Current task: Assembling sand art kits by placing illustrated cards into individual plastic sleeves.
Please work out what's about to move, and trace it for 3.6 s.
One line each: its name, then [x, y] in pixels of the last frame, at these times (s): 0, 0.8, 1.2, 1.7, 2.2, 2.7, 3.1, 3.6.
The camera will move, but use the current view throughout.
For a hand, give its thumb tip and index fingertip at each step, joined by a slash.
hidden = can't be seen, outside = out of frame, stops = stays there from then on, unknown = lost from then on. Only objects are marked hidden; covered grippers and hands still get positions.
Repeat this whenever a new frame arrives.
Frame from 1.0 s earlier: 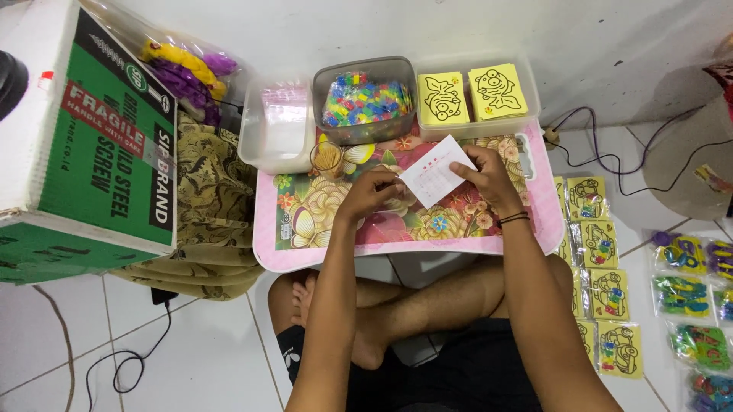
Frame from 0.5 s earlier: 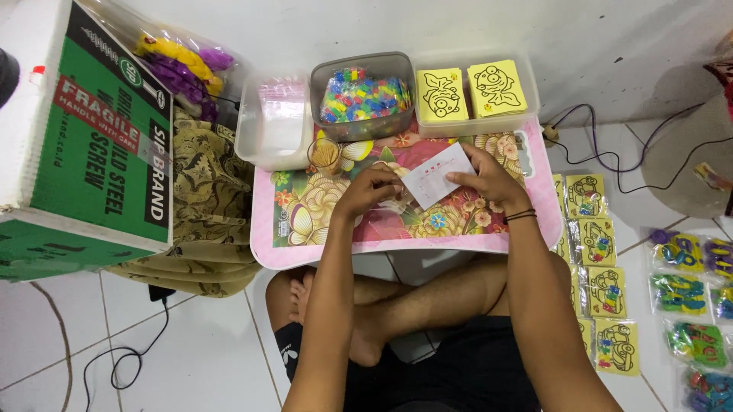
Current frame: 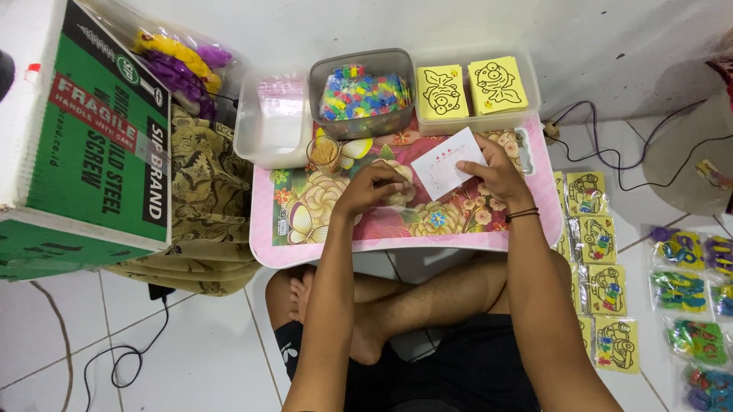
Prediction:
yellow fish card with white back: [448, 164] [457, 155] [449, 153] [442, 153] [432, 158] [427, 158] [420, 159] [414, 158]
clear plastic sleeve: [433, 174] [445, 161] [443, 156] [440, 155] [433, 159] stops
left hand: [401, 189]/[406, 189] [366, 151]/[392, 171] [375, 155]/[397, 177] [373, 156]/[386, 178] [392, 167]/[392, 173] [392, 168]/[395, 167] [398, 171]/[391, 175] [398, 172]/[384, 180]
right hand: [455, 166]/[454, 145] [473, 162]/[473, 159] [494, 173]/[462, 152] [458, 158]/[475, 133] [455, 158]/[459, 145] [455, 156]/[457, 142] [457, 157]/[454, 141] [455, 161]/[450, 146]

